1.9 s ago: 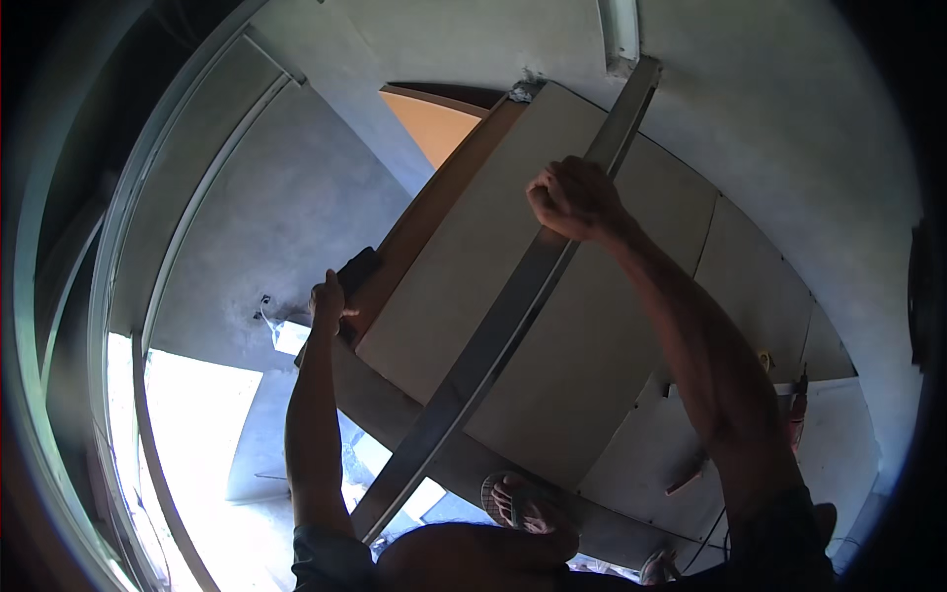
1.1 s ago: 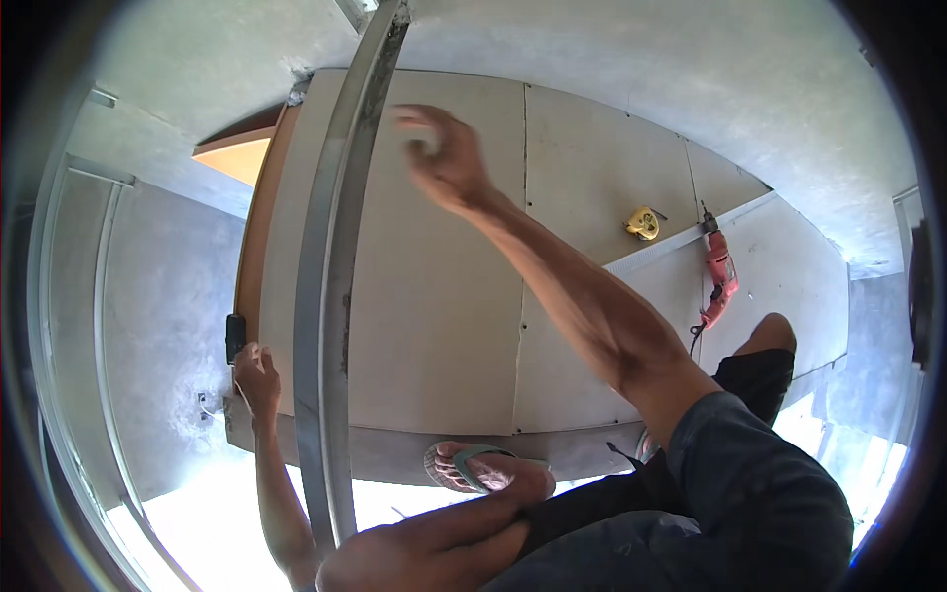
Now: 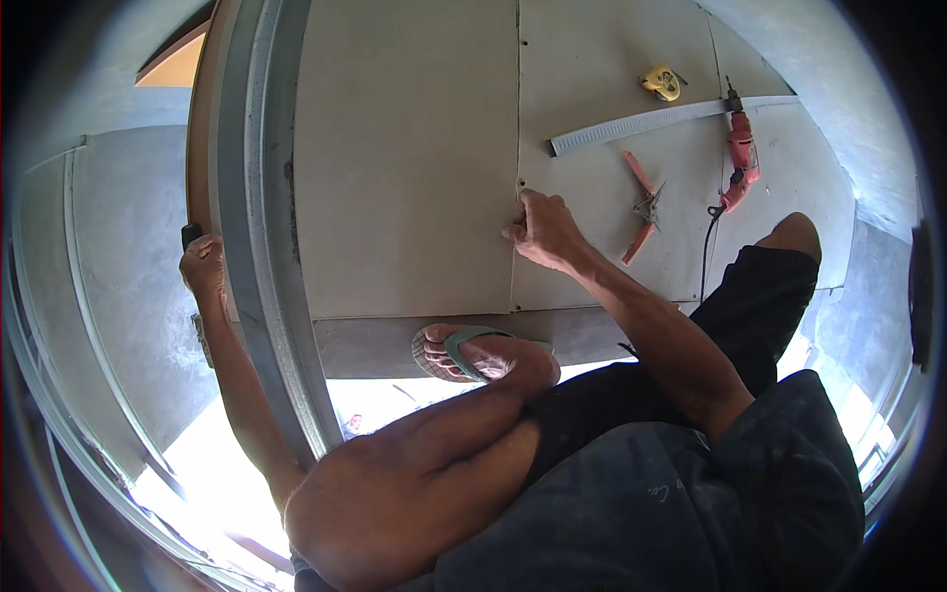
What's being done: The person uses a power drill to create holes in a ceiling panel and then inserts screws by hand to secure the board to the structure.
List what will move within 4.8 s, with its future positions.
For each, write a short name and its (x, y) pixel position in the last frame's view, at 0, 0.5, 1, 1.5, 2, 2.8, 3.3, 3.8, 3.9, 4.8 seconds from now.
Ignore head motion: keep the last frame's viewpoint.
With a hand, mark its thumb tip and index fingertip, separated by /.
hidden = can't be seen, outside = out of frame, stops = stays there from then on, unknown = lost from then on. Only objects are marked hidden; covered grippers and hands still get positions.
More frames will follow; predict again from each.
left hand: (207, 231)/(211, 240) (200, 247)/(198, 246) (195, 180)/(185, 177) (226, 108)/(210, 105) (214, 125)/(200, 118) (236, 331)/(229, 332) (245, 298)/(218, 301) (171, 328)/(157, 331) (168, 339)/(155, 341) (483, 302)/(430, 263)
right hand: (511, 227)/(527, 224) (499, 229)/(512, 220) (506, 227)/(514, 199) (504, 239)/(492, 150) (489, 242)/(477, 152) (522, 219)/(504, 132) (515, 220)/(505, 129) (497, 204)/(495, 145) (496, 203)/(493, 145) (496, 228)/(489, 141)

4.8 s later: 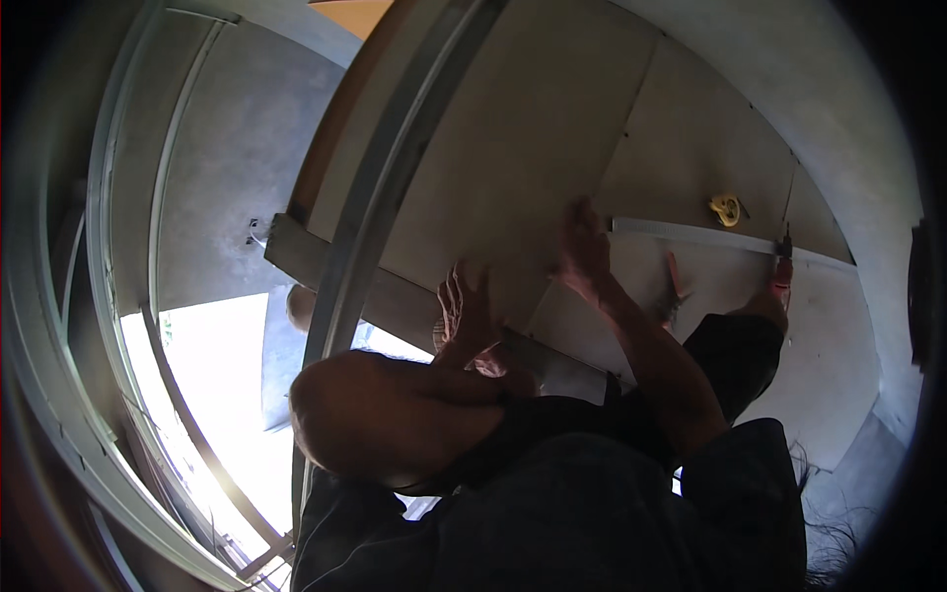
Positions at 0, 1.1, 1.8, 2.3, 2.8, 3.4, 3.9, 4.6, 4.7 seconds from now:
left hand: (513, 324)/(489, 272) (517, 321)/(514, 251) (516, 322)/(515, 249) (494, 315)/(487, 247) (509, 321)/(507, 251) (512, 322)/(507, 249) (523, 325)/(521, 251) stops
right hand: (552, 272)/(578, 202) (549, 256)/(572, 213) (787, 309)/(798, 317) (742, 329)/(748, 331) (793, 315)/(793, 316) (719, 304)/(707, 287) (669, 344)/(666, 327) (672, 381)/(666, 363) (652, 400)/(645, 384)

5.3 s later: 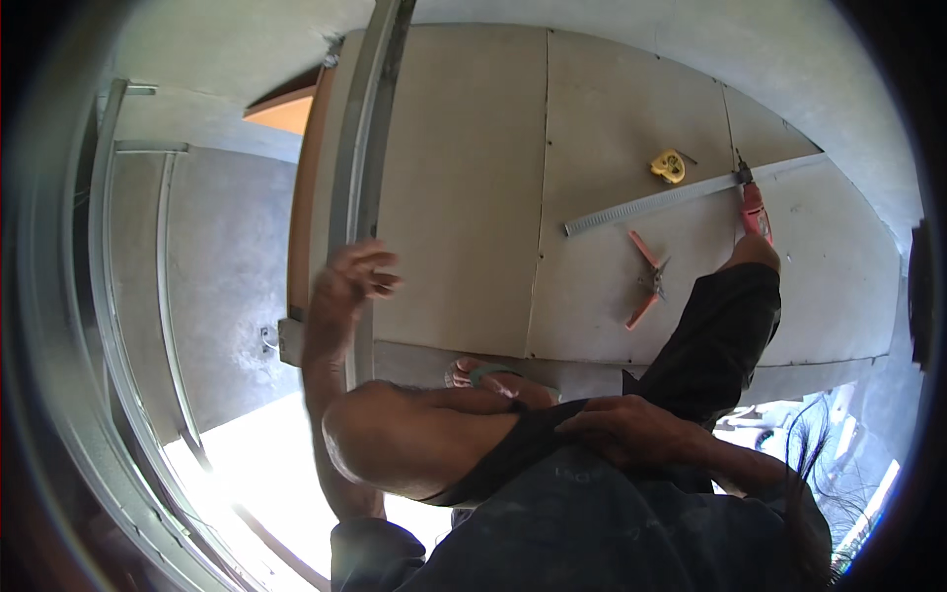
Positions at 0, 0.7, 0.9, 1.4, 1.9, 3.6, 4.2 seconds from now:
left hand: (370, 273)/(378, 246) (361, 184)/(335, 175) (358, 183)/(333, 178) (358, 183)/(326, 175) (363, 186)/(327, 175) stops
right hand: (588, 447)/(565, 433) (591, 472)/(589, 455) (591, 458)/(599, 445) (592, 462)/(599, 458) (593, 464)/(597, 456) (603, 461)/(607, 442) (603, 467)/(598, 452)

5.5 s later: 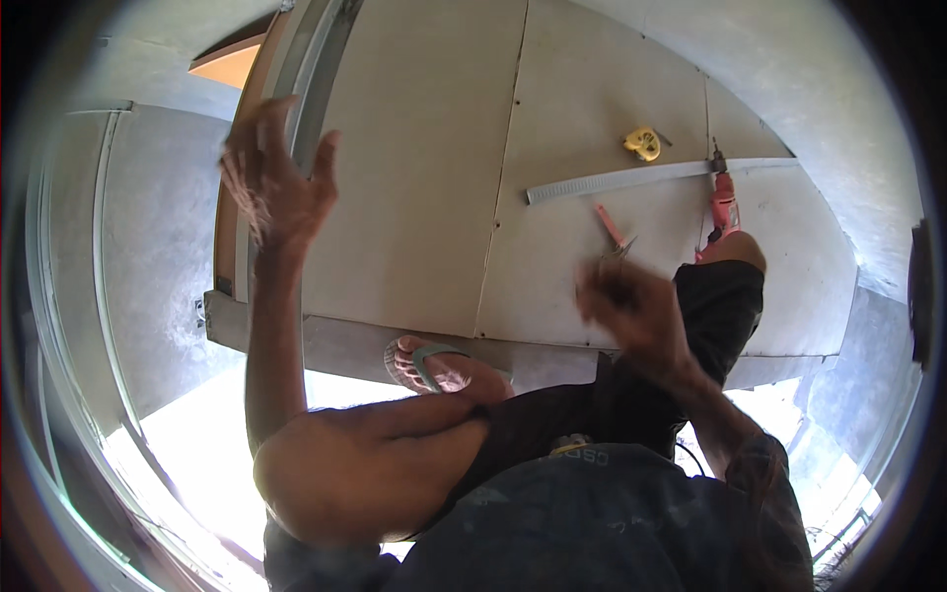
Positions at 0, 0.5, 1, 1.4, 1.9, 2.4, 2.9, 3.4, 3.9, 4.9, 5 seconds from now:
red corded power drill: (724, 203) (724, 203) (724, 203) (710, 200) (726, 200) (678, 126) (453, 156) (457, 194) (414, 249) (583, 222) (586, 226)
small dark screw: hidden hidden hidden hidden hidden (458, 221) (438, 219) (416, 216) (423, 192) (437, 144) (424, 153)
left hand: (326, 133)/(299, 100) (486, 229)/(488, 224) (452, 267)/(459, 268) (456, 276)/(457, 275) (470, 254)/(469, 254) (463, 203)/(468, 206) (399, 198)/(409, 200) (396, 192)/(405, 194) (415, 194)/(424, 197) (490, 326)/(468, 307) (487, 328)/(467, 312)
right hand: (583, 299)/(577, 285) (496, 218)/(498, 220) (733, 192)/(749, 212) (714, 217)/(714, 241) (728, 226)/(726, 246) (713, 195)/(708, 199) (613, 241)/(601, 225) (601, 269)/(603, 236) (599, 284)/(600, 255) (632, 305)/(604, 293) (625, 309)/(602, 293)

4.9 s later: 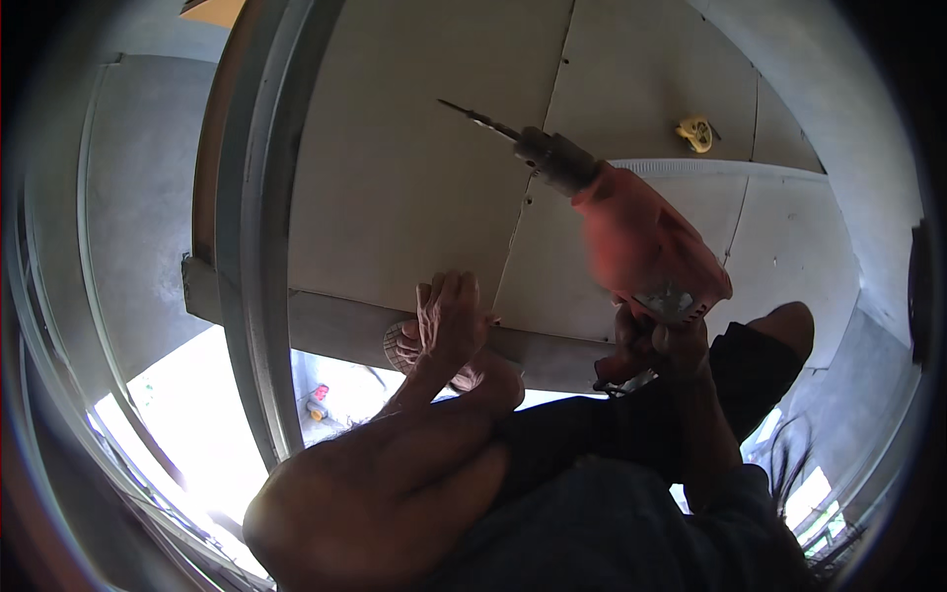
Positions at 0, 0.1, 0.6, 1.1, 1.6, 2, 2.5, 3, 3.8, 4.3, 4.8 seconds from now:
red corded power drill: (645, 244) (639, 246) (636, 243) (700, 208) (671, 215) (640, 189) (611, 189) (638, 177) (647, 191) (654, 198) (642, 205)
small dark screw: (451, 105) (436, 114) (420, 116) (512, 76) (524, 168) (536, 181) (541, 195) (539, 197) hidden hidden (492, 167)
left hand: (498, 314)/(476, 293) (494, 315)/(474, 297) (485, 309)/(467, 246) (491, 317)/(489, 223) (493, 318)/(493, 222) (495, 319)/(499, 218) (499, 319)/(500, 215) (499, 319)/(498, 222) (537, 212)/(541, 192) (527, 185)/(523, 180) (468, 168)/(467, 163)
right hand: (665, 324)/(632, 301) (657, 328)/(630, 301) (648, 334)/(625, 287) (710, 290)/(691, 256) (703, 289)/(711, 221) (673, 252)/(669, 158) (646, 239)/(634, 155) (670, 243)/(672, 149) (670, 262)/(690, 179) (672, 273)/(698, 188) (673, 292)/(687, 201)

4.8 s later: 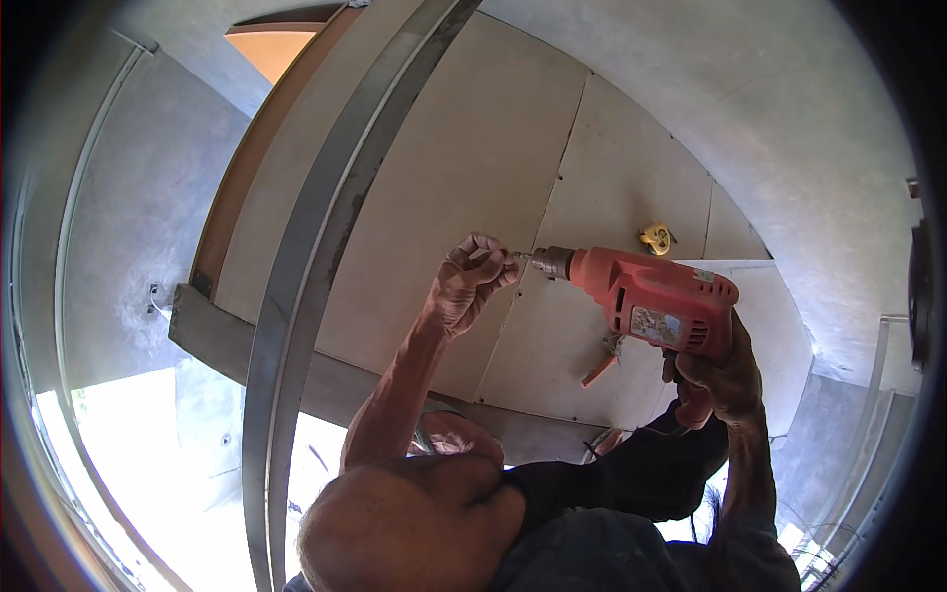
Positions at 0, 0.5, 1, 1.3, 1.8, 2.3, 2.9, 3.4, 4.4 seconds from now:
red corded power drill: (657, 300) (646, 310) (664, 296) (669, 296) (640, 309) (613, 305) (648, 294) (657, 301) (650, 304)
small dark screw: (507, 255) (501, 273) (494, 222) (516, 234) (524, 283) (523, 293) (531, 294) (525, 288) (512, 273)
left hand: (503, 253)/(499, 248) (511, 263)/(508, 261) (519, 304)/(525, 294) (504, 364)/(500, 297) unknown
right hand: (680, 364)/(688, 298) (683, 375)/(691, 315) (683, 369)/(679, 314) (690, 365)/(698, 308) (662, 359)/(670, 291) (637, 342)/(638, 272) (670, 347)/(677, 273) (677, 352)/(688, 283) (674, 362)/(680, 294)

